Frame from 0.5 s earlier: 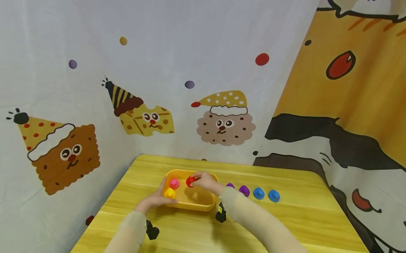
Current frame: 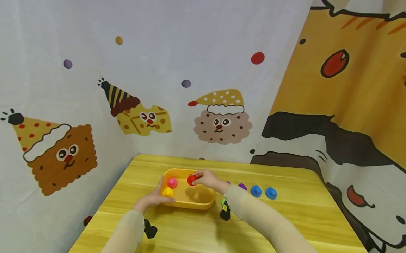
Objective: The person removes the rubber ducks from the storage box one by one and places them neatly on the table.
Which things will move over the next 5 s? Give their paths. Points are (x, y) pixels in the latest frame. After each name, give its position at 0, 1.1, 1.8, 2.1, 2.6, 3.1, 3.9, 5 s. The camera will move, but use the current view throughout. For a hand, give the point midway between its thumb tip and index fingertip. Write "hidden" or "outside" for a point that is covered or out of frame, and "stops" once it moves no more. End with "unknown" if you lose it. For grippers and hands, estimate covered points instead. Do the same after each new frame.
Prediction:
red rubber duck: (192, 180) (204, 177) (217, 178) (223, 180) (229, 184) (236, 191) (243, 202) (244, 205)
right hand: (192, 181) (205, 178) (218, 179) (224, 182) (230, 185) (238, 191) (244, 204) (245, 206)

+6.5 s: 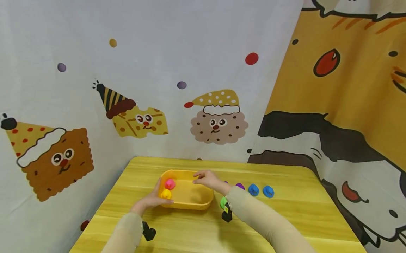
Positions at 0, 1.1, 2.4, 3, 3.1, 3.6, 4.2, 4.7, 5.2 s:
pink rubber duck: (170, 184) (170, 184) (171, 184) (173, 185) (173, 185) (175, 184) (181, 182) (184, 181) (189, 179)
right hand: (193, 180) (173, 180) (170, 185) (172, 187) (173, 187) (175, 185) (180, 183) (184, 182) (189, 180)

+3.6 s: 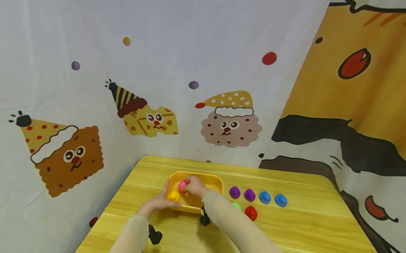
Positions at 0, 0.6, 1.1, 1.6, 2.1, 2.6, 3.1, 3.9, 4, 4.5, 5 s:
pink rubber duck: (183, 186) (189, 184) (192, 184) (198, 183) (208, 180) (217, 177) (230, 180) (255, 192) (258, 194) (266, 205) (268, 213)
right hand: (183, 187) (189, 186) (192, 185) (198, 183) (209, 179) (218, 177) (231, 180) (257, 192) (261, 194) (268, 205) (271, 213)

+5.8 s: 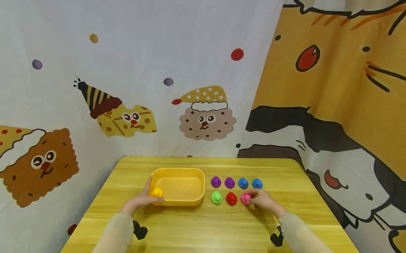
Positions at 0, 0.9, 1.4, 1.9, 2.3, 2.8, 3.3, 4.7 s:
right hand: (248, 200) (231, 189) (206, 181) (189, 178) (176, 178) (164, 185) (157, 191) (160, 196)

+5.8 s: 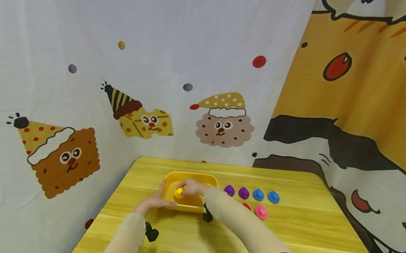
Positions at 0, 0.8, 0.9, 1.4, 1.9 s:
yellow rubber duck: (179, 192) (190, 190) (192, 190) (200, 187) (212, 188)
right hand: (179, 194) (190, 191) (191, 191) (200, 189) (212, 189)

